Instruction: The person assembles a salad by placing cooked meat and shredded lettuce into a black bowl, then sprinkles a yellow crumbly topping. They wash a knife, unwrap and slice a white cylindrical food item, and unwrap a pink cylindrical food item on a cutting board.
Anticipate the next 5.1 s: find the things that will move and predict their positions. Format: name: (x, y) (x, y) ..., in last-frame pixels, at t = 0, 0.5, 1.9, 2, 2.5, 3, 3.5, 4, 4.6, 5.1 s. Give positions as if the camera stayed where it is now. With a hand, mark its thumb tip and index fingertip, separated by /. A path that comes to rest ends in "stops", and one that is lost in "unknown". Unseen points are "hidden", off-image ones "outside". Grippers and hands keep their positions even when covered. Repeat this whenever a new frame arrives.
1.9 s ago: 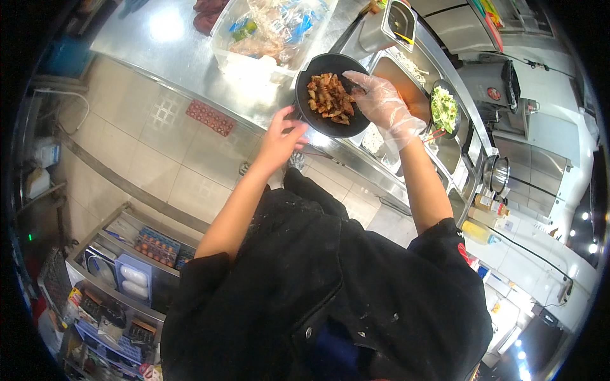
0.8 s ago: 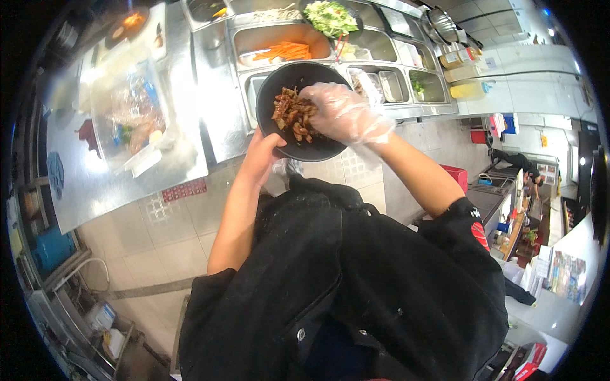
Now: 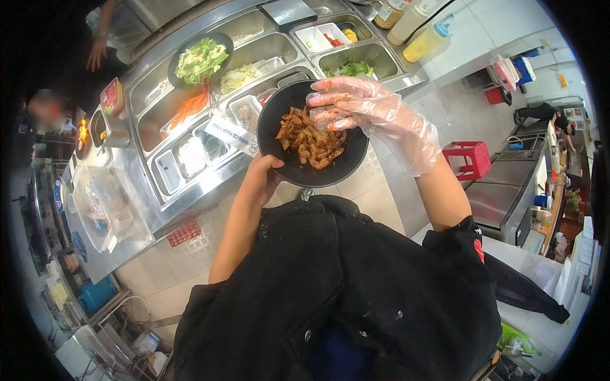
black mixing bowl: (313, 133) (329, 110) (323, 62) (327, 63) (329, 52) (345, 56) (353, 52) (336, 45) (326, 57) (338, 56)
cooked meat pieces: (311, 137) (317, 115) (317, 63) (318, 65) (332, 46) (342, 57) (338, 50) (339, 39) (331, 49) (334, 61)
left hand: (277, 162)/(282, 143) (295, 122)/(299, 111) (298, 85)/(295, 73) (301, 86)/(299, 74) (316, 74)/(306, 61) (331, 76)/(321, 63) (347, 70)/(328, 55) (323, 62)/(309, 50) (309, 70)/(309, 65) (312, 64)/(321, 64)
right hand: (338, 100)/(318, 87) (334, 114)/(309, 91) (335, 55)/(310, 31) (335, 58)/(310, 35) (350, 21)/(331, 14) (377, 4)/(360, 11) (343, 57)/(340, 41) (362, 27)/(342, 9) (356, 32)/(337, 18) (340, 48)/(320, 40)

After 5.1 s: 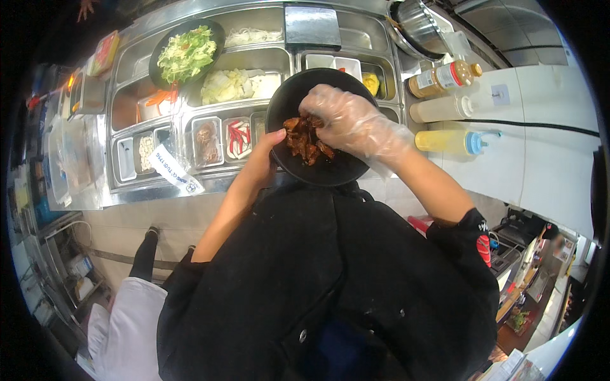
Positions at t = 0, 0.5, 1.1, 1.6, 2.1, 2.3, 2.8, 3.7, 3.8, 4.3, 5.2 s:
black mixing bowl: (321, 127) (315, 115) (318, 122) (315, 123) (322, 122) (314, 117) (304, 119) (108, 112) (110, 114) (120, 103) (160, 33)
cooked meat pieces: (308, 136) (312, 119) (313, 126) (313, 125) (303, 119) (313, 115) (303, 123) (112, 111) (113, 114) (121, 103) (154, 41)
left hand: (279, 129)/(299, 126) (269, 125)/(285, 112) (270, 127)/(289, 117) (275, 133)/(289, 118) (293, 142)/(291, 111) (276, 132)/(289, 111) (258, 129)/(277, 115) (86, 143)/(97, 127) (88, 145)/(98, 129) (98, 132)/(109, 116) (143, 49)/(144, 40)
right hand: (323, 125)/(301, 105) (362, 100)/(344, 73) (387, 85)/(360, 79) (360, 111)/(363, 86) (314, 119)/(314, 99) (328, 112)/(322, 90) (331, 97)/(316, 83) (181, 59)/(168, 47) (188, 63)/(173, 52) (201, 59)/(183, 55) (167, 42)/(159, 31)

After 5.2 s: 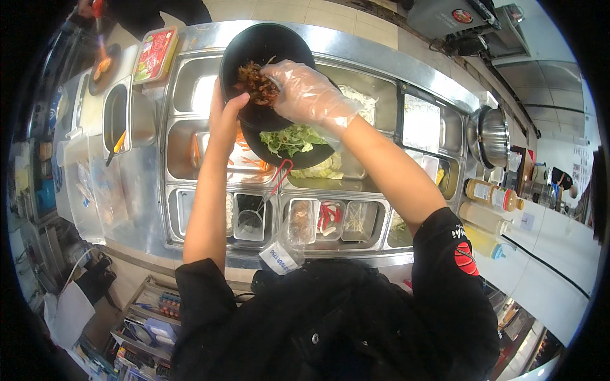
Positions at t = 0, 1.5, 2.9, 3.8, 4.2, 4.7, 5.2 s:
black mixing bowl: (267, 74) (235, 76) (262, 76) (277, 62) (256, 61) (222, 62) (207, 81)
cooked meat pieces: (258, 84) (264, 97) (263, 93) hidden hidden (290, 117) (299, 112)
left hand: (243, 94)/(235, 70) (211, 104)/(199, 77) (227, 96)/(231, 77) (250, 81)/(243, 51) (230, 81)/(225, 59) (190, 90)/(191, 75) (171, 116)/(180, 96)
right hand: (280, 97)/(266, 71) (316, 121)/(309, 109) (268, 97)/(258, 73) (282, 110)/(277, 100) (287, 118)/(280, 106) (301, 103)/(286, 88) (333, 89)/(320, 88)

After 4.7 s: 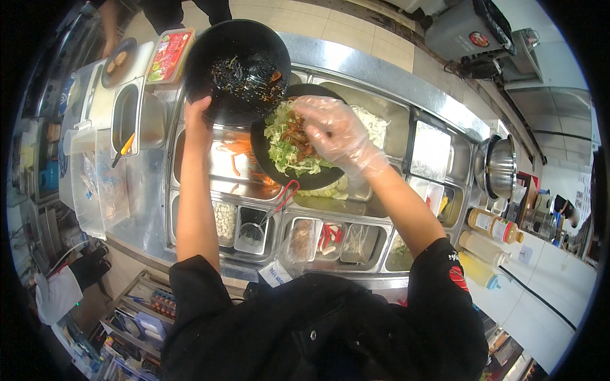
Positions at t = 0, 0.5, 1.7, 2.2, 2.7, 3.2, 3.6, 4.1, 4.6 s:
black mixing bowl: (237, 72) (220, 91) (187, 127) (143, 235) (153, 202) (133, 216) stops
left hand: (203, 98)/(205, 82) (182, 123)/(193, 103) (151, 164)/(161, 145) (141, 264)/(144, 249) (131, 234)/(136, 229) (130, 239)/(131, 233) (125, 238)/(125, 238) (118, 249)/(120, 250) (119, 242)/(121, 244)
right hand: (313, 125)/(299, 109) (347, 114)/(334, 112) (365, 116)/(350, 102) (377, 195)/(352, 184) (198, 238)/(173, 228) (136, 242)/(131, 231) (128, 248)/(129, 228) (142, 298)/(115, 275) (142, 254)/(143, 236)

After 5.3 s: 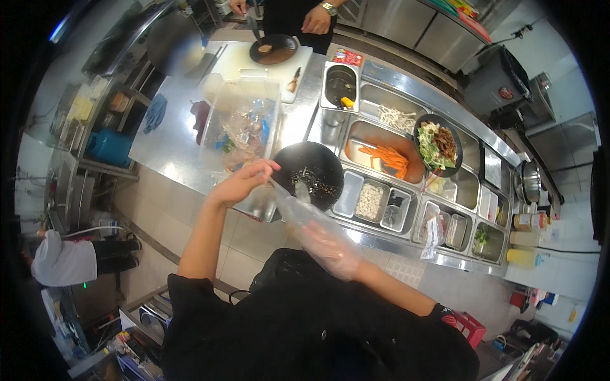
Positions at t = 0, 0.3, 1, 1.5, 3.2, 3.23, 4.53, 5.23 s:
cooked meat pieces: (444, 144) (444, 144) (444, 144) (437, 139) (482, 363) (485, 363) (513, 364) (501, 378)
black plate of shredded lettuce: (437, 146) (437, 146) (437, 146) (430, 144) (479, 360) (480, 361) (512, 362) (501, 376)
left hand: (271, 177)/(271, 180) (265, 141)/(262, 135) (454, 321)/(490, 316) (522, 261)/(528, 250) (449, 335)/(445, 333) (453, 338)/(449, 336) (506, 290)/(503, 287) (522, 310)/(520, 307)
right hand: (317, 250)/(304, 233) (332, 251)/(317, 248) (462, 179)/(455, 180) (447, 164)/(437, 162) (463, 371)/(462, 362) (463, 375)/(461, 365) (499, 373)/(500, 368) (491, 380)/(492, 378)

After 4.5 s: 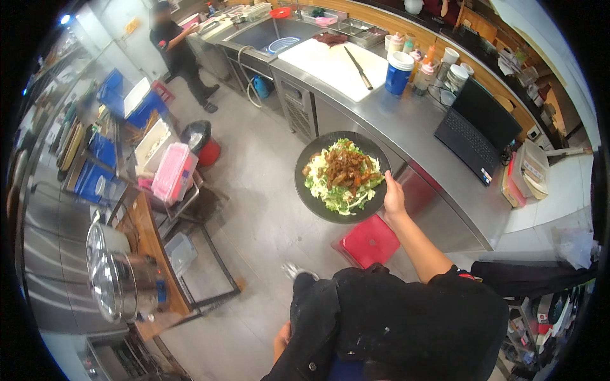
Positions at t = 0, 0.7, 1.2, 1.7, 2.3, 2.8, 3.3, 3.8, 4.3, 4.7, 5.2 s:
cooked meat pieces: (346, 169) (327, 67) (333, 63) stops
black plate of shredded lettuce: (342, 177) (325, 72) (332, 68) stops
stacked clear plastic food containers: (531, 170) (531, 170) (531, 170) (531, 170) (531, 170) (531, 170) (531, 170) (531, 170) (540, 183) (541, 193) (539, 199)
left hand: (293, 320)/(296, 320) (232, 193)/(235, 200) (242, 149)/(244, 153) (253, 130)/(254, 135) (271, 135)/(271, 140) (332, 155)/(329, 160) (391, 149)/(390, 159) (413, 137)/(412, 147) (501, 193)/(498, 196) (503, 201)/(500, 206) (511, 204)/(507, 209)
right hand: (387, 171)/(372, 174) (352, 81)/(345, 85) (353, 80)/(348, 84) (359, 80)/(352, 87) (342, 99)/(340, 104) (406, 195)/(402, 195) (447, 245)/(445, 244) (523, 215)/(519, 212) (533, 215)/(529, 217) (530, 231)/(526, 234) (524, 243)/(522, 247)

